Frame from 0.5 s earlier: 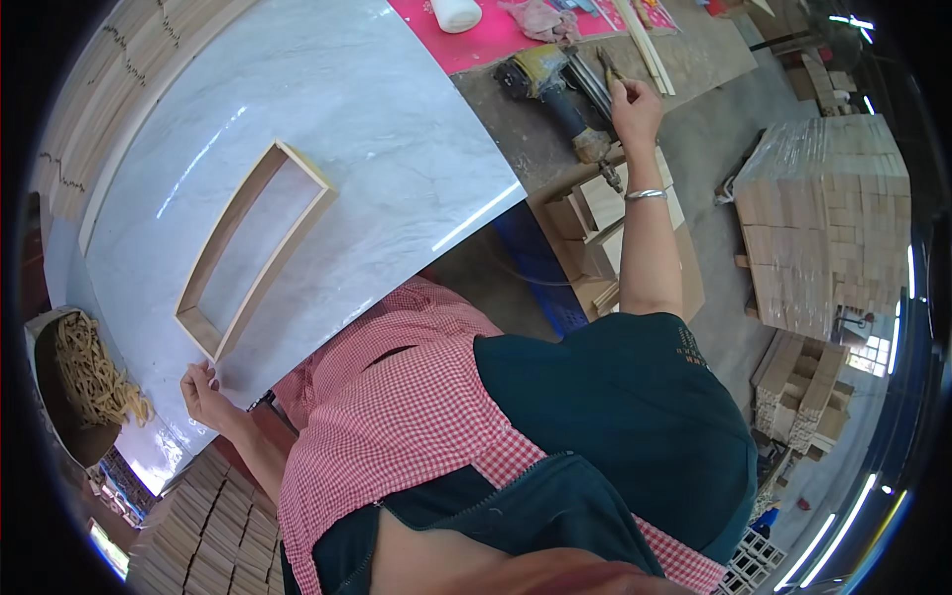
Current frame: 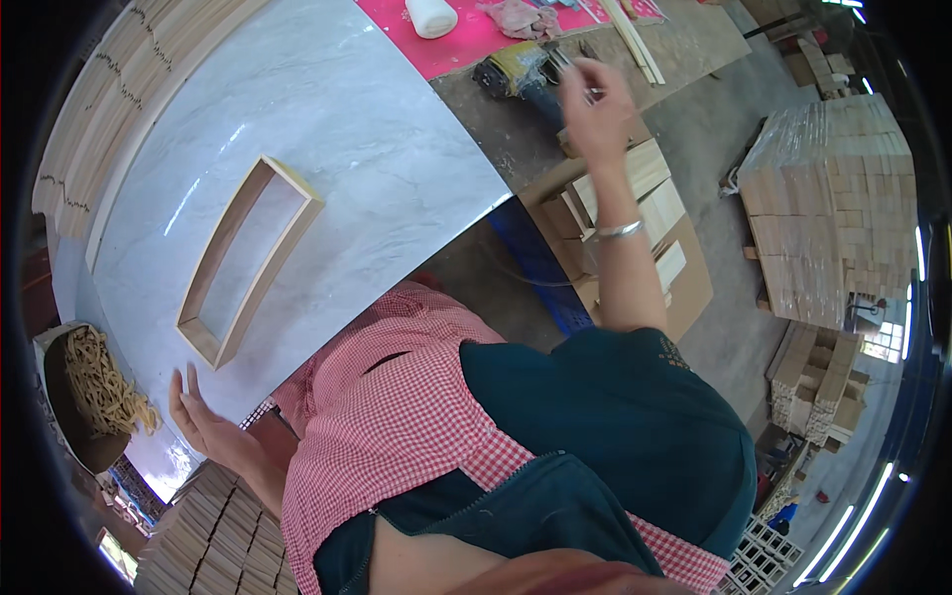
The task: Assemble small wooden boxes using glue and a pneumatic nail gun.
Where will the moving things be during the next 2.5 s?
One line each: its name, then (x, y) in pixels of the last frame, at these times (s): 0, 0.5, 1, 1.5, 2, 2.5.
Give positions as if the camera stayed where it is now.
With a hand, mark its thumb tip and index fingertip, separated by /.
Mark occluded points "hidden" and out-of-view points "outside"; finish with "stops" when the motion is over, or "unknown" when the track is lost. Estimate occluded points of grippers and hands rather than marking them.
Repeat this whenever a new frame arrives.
white glue bottle: (430, 15) (430, 15) (430, 15) (430, 15) (430, 7) outside
left hand: (188, 380)/(186, 360) (280, 277)/(306, 234) (289, 271)/(327, 233) (340, 280)/(361, 288) (291, 303)/(270, 280) (274, 297)/(261, 272)
right hand: (557, 82)/(563, 79) (362, 280)/(357, 267) (391, 259)/(375, 259) (408, 239)/(393, 230) (426, 17)/outside outside

